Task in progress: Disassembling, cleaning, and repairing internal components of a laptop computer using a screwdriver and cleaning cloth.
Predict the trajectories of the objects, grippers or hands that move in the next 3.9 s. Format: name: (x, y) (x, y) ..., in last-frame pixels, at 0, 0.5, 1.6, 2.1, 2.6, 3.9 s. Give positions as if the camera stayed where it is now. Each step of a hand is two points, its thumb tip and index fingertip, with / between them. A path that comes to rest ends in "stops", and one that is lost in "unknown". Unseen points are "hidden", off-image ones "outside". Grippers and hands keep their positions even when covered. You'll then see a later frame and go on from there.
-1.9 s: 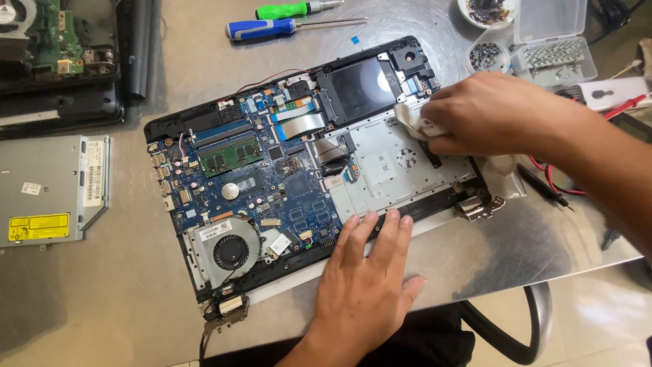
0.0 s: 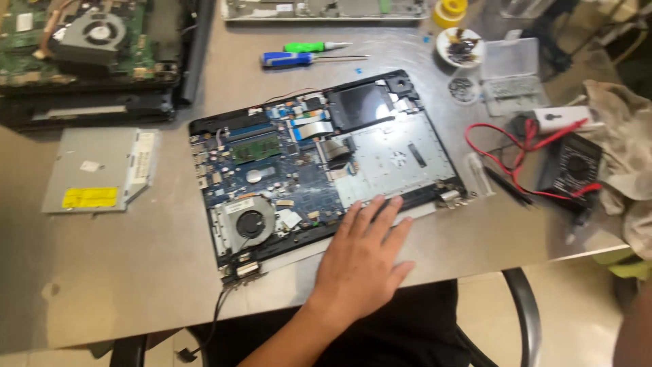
silver coin cell battery: (254, 176) (254, 176) (254, 176) (254, 176) (254, 176) (201, 102)
left hand: (414, 263)/(411, 217) (418, 265)/(416, 230) (406, 266)/(415, 230) (206, 117)/(208, 92) (201, 121)/(212, 102) (167, 105)/(170, 97)

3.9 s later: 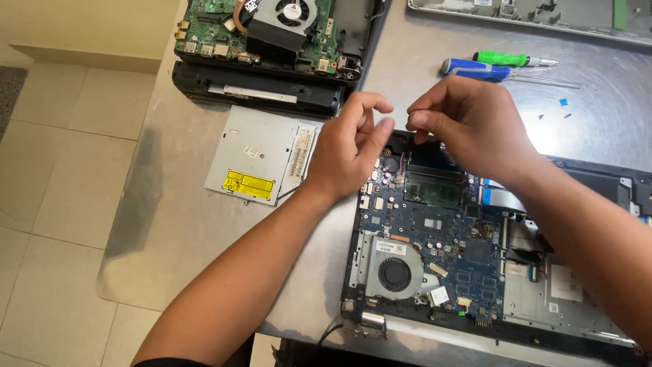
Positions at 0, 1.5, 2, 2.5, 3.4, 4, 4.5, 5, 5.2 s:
silver coin cell battery: (411, 125) hidden hidden hidden hidden hidden (397, 166) stops
left hand: (387, 124)/(389, 112) (395, 161)/(402, 111) (387, 167)/(388, 128) (388, 167)/(393, 125) (388, 167)/(391, 128) (389, 166)/(393, 132) (391, 160)/(385, 127) (387, 158)/(387, 133) (390, 161)/(388, 133)
right hand: (414, 116)/(417, 116) (401, 166)/(401, 150) (413, 157)/(414, 146) (398, 178)/(394, 158) (402, 167)/(392, 159) (404, 163)/(399, 159) (419, 149)/(421, 147) (409, 172)/(400, 169) (406, 171)/(398, 167)

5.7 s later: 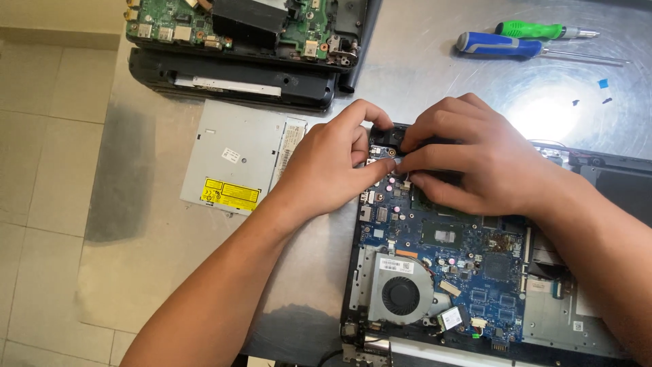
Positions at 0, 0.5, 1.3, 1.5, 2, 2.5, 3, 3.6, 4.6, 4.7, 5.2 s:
left hand: (391, 166)/(384, 133) (386, 160)/(385, 135) (394, 196)/(385, 183) (395, 193)/(384, 182) (397, 195)/(386, 182) (395, 196)/(395, 182) (390, 199)/(394, 188) (394, 199)/(395, 186) (394, 200)/(393, 187) (395, 200)/(392, 185) (399, 202)/(393, 176)
right hand: (409, 177)/(401, 171) (409, 175)/(406, 172) (405, 174)/(409, 162) (406, 174)/(408, 165) (419, 169)/(412, 166) (432, 166)/(446, 164) (428, 191)/(433, 185) (415, 187)/(412, 177) (413, 194)/(403, 183) (413, 194)/(403, 184) (429, 179)/(424, 156)

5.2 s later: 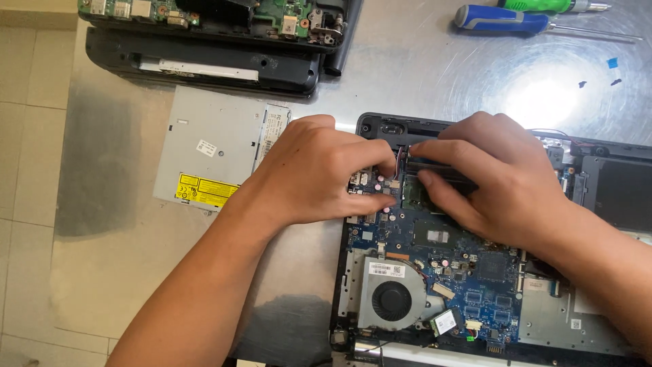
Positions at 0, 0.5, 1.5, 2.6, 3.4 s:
left hand: (390, 197)/(382, 169) (378, 165)/(366, 153) (372, 162)/(364, 154) (375, 161)/(359, 153) (373, 132)/(357, 126)
right hand: (421, 173)/(416, 148) (408, 193)/(390, 170) (419, 210)/(408, 174) (599, 90)/(591, 96) outside

